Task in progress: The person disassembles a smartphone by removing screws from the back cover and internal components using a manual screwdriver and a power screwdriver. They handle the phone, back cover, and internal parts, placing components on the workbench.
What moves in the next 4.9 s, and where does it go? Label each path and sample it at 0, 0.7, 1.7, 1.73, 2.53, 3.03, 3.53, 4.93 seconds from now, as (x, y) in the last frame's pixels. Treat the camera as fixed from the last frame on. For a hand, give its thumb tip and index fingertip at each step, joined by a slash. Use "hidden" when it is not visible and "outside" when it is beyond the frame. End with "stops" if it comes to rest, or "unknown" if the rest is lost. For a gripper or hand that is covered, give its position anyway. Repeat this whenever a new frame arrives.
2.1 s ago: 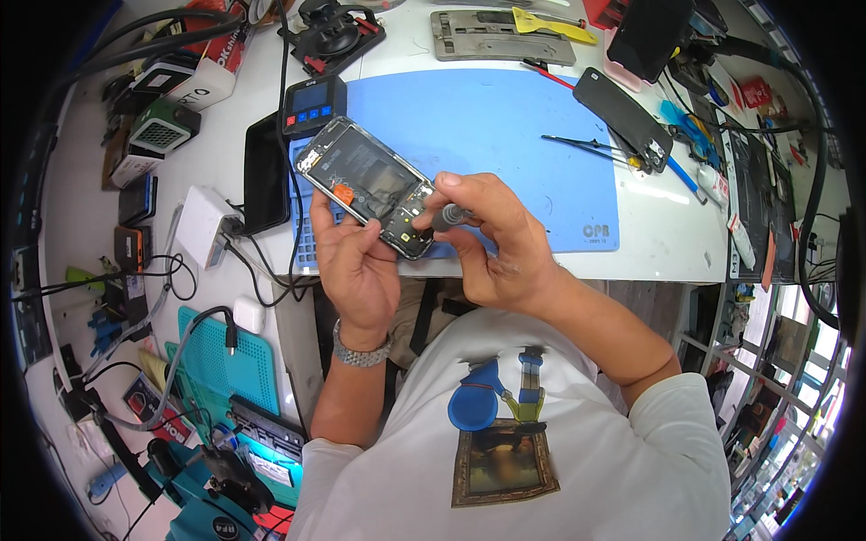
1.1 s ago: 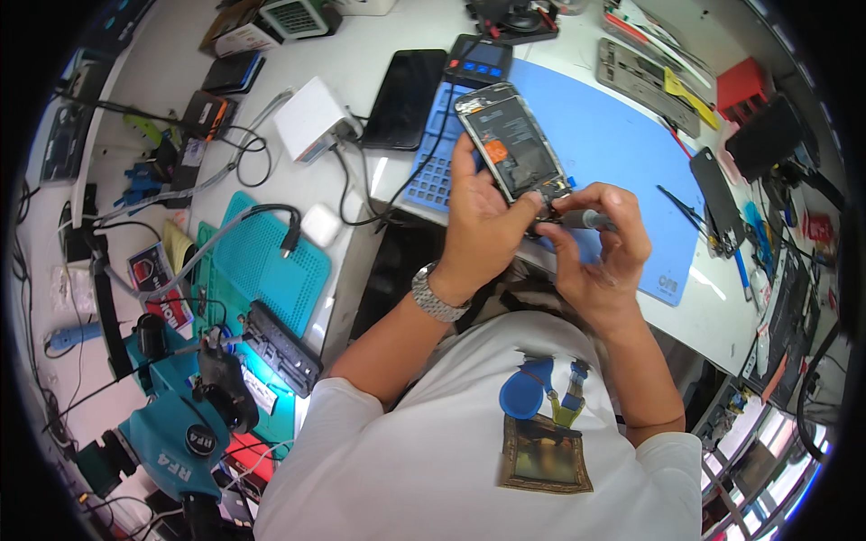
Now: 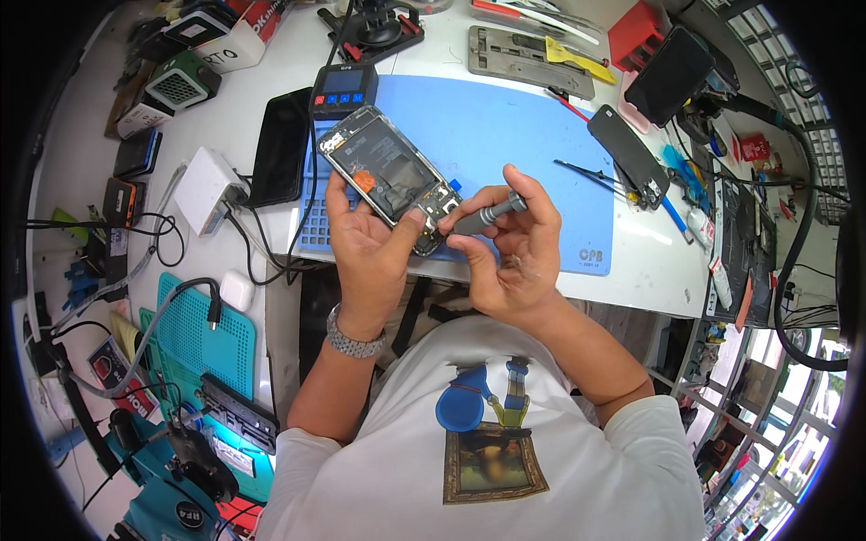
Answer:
small gray manual screwdriver: (482, 218) (463, 232) (502, 196) (501, 196) (487, 216) (463, 236) stops
right hand: (458, 238)/(505, 165) (452, 244)/(496, 197) (480, 210)/(546, 157) (480, 211)/(546, 158) (465, 234)/(523, 177) (462, 247)/(498, 203) (479, 247)/(476, 215) (466, 249)/(489, 210)

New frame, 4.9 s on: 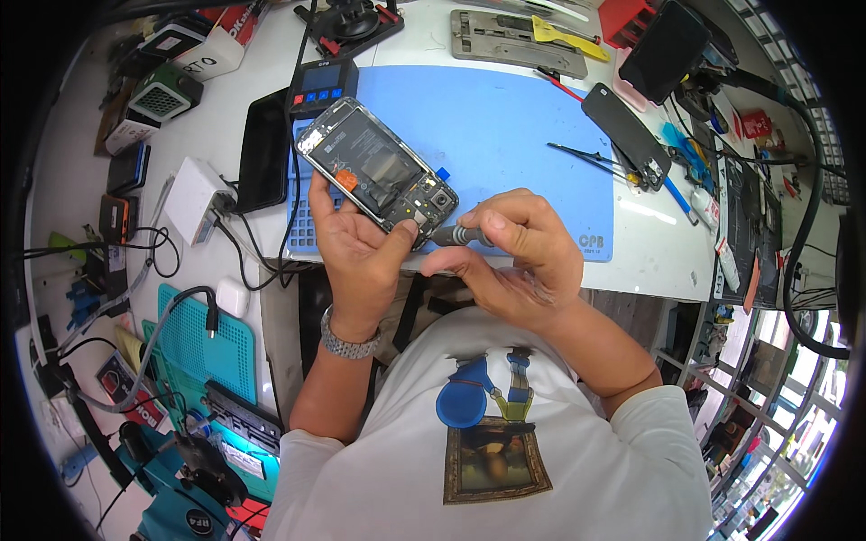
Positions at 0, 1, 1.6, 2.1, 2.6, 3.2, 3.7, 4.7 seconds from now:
small gray manual screwdriver: (455, 235) hidden hidden (522, 165) (520, 173) (479, 182) (459, 230) (453, 212)
left hand: (414, 222)/(342, 149) (400, 222)/(332, 158) (396, 225)/(331, 160) (411, 219)/(346, 153) stops
right hand: (457, 242)/(474, 202) (433, 270)/(440, 236) (428, 268)/(437, 227) (506, 173)/(559, 136) (508, 179)/(560, 141) (476, 188)/(519, 142) (454, 238)/(466, 212) (447, 230)/(462, 183)

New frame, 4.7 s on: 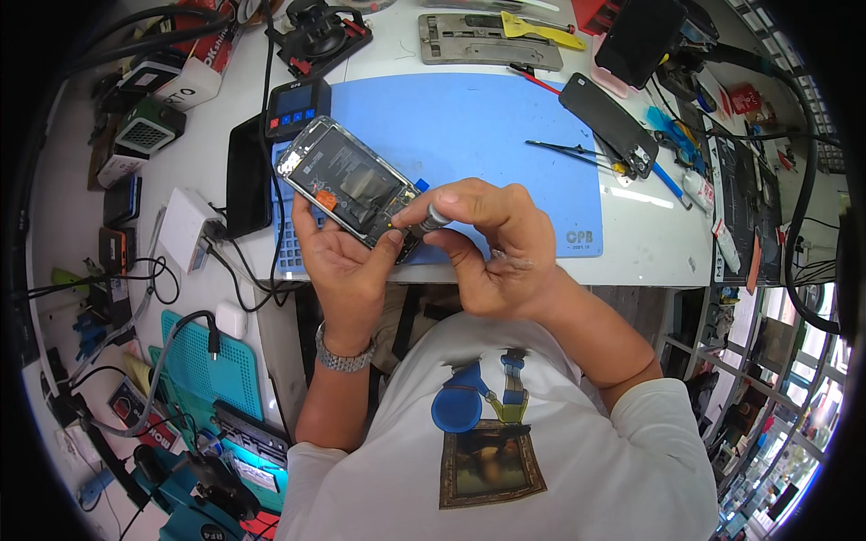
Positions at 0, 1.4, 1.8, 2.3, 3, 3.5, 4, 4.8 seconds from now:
opened smartphone with exposed internals: (355, 185) (355, 188) (356, 187) (354, 188) (357, 188) (357, 191) (381, 213) (437, 229)
small gray manual screwdriver: (429, 223) (440, 237) (433, 232) (443, 223) (439, 231) (463, 189) (464, 171) (466, 148)
left hand: (395, 232)/(319, 170) (399, 232)/(318, 169) (401, 232)/(319, 169) (400, 230)/(318, 169) (397, 232)/(315, 169) (374, 220)/(326, 170) (340, 215)/(357, 196) (411, 234)/(418, 195)
right hand: (428, 240)/(431, 195) (424, 257)/(451, 215) (435, 239)/(446, 213) (439, 239)/(463, 202) (448, 236)/(457, 210) (450, 194)/(476, 142) (466, 138)/(457, 110) (462, 202)/(468, 208)

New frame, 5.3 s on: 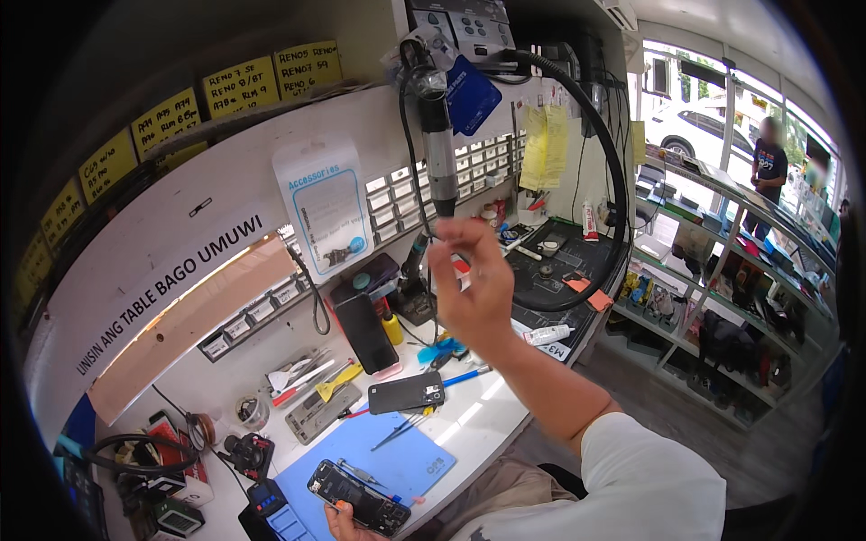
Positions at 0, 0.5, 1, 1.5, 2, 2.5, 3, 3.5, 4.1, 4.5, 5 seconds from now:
opened smartphone with exposed internals: (359, 498) (359, 496) (355, 496) (358, 495) (362, 494) (365, 493) (374, 501) (377, 506) stops
black and silver corded power screwdriver: (438, 146) (446, 151) (446, 141) (423, 107) (428, 362) (492, 410) (457, 428) (456, 433) stops
left hand: (343, 501)/(346, 490) (343, 500)/(346, 490) (341, 501)/(339, 485) (354, 483)/(345, 466) (360, 482)/(343, 465) (376, 484)/(355, 478) (377, 489)/(364, 482) (378, 492)/(365, 486) (377, 492)/(367, 488) (381, 491)/(364, 487) (369, 490)/(366, 489)
right hand: (426, 260)/(442, 241) (446, 218)/(459, 185) (458, 212)/(463, 145) (438, 121)/(414, 122) (427, 388)/(426, 347) (506, 380)/(483, 380) (474, 419)/(460, 394) (471, 430)/(459, 403) (472, 430)/(463, 401) (473, 433)/(466, 401) (481, 433)/(472, 401)

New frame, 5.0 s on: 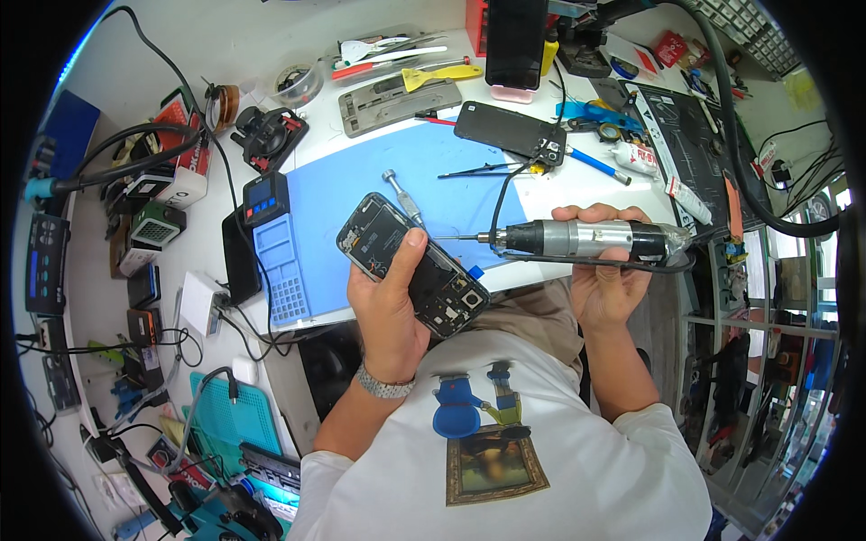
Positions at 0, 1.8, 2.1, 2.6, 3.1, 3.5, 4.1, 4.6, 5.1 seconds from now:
opened smartphone with exposed internals: (413, 264) (429, 280) (431, 276) (427, 276) (434, 282) (439, 288) (441, 289) (449, 296) (445, 280)
black and silver corded power screwdriver: (585, 239) (574, 252) (572, 248) (598, 217) (583, 231) (584, 237) (583, 241) (609, 211) (604, 222)
left hand: (410, 237)/(405, 231) (416, 254)/(410, 249) (412, 249)/(411, 245) (426, 250)/(413, 244) (446, 260)/(430, 242) (451, 265)/(436, 248) (450, 265)/(438, 248) (462, 275)/(452, 257) (454, 262)/(439, 240)
right hand: (614, 256)/(624, 206) (596, 276)/(618, 223) (596, 276)/(618, 223) (628, 230)/(643, 198) (615, 230)/(616, 194) (613, 249)/(625, 202) (607, 255)/(629, 206) (631, 221)/(647, 192) (638, 215)/(633, 193)

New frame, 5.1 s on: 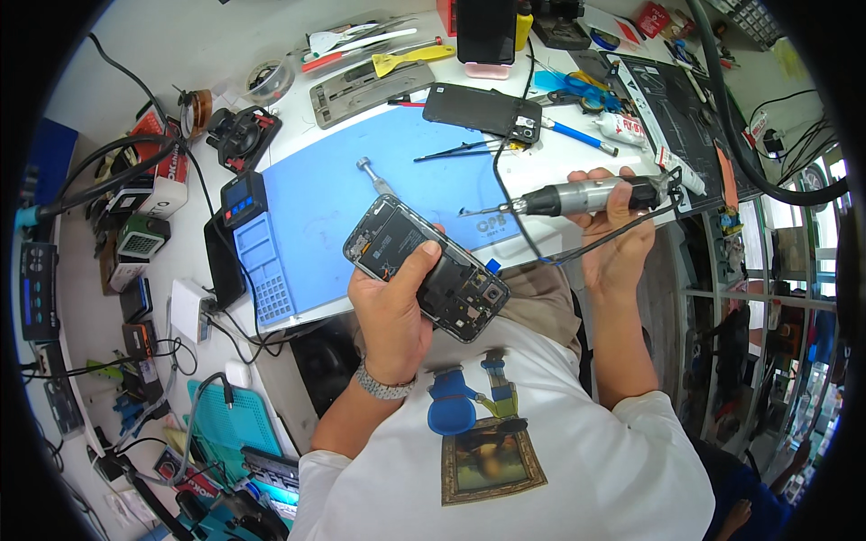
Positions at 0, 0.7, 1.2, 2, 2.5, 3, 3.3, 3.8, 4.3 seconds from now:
opened smartphone with exposed internals: (426, 266) (422, 259) (421, 259) (417, 258) (426, 273) (427, 268) (439, 262) (442, 274) (405, 264)
black and silver corded power screwdriver: (591, 196) (575, 216) (572, 217) (568, 221) (577, 208) (624, 190) (503, 201) (480, 225) (541, 181)
left hand: (433, 247)/(417, 226) (416, 238)/(399, 218) (417, 240)/(397, 220) (408, 239)/(391, 222) (427, 255)/(410, 232) (441, 253)/(425, 229) (462, 259)/(447, 235) (466, 264)/(450, 235) (408, 249)/(404, 229)
right hand: (627, 187)/(620, 164) (606, 227)/(627, 181) (600, 233)/(626, 186) (590, 239)/(624, 194) (580, 224)/(625, 191) (602, 152)/(617, 125) (480, 238)/(496, 180) (479, 260)/(487, 204) (512, 212)/(509, 190)

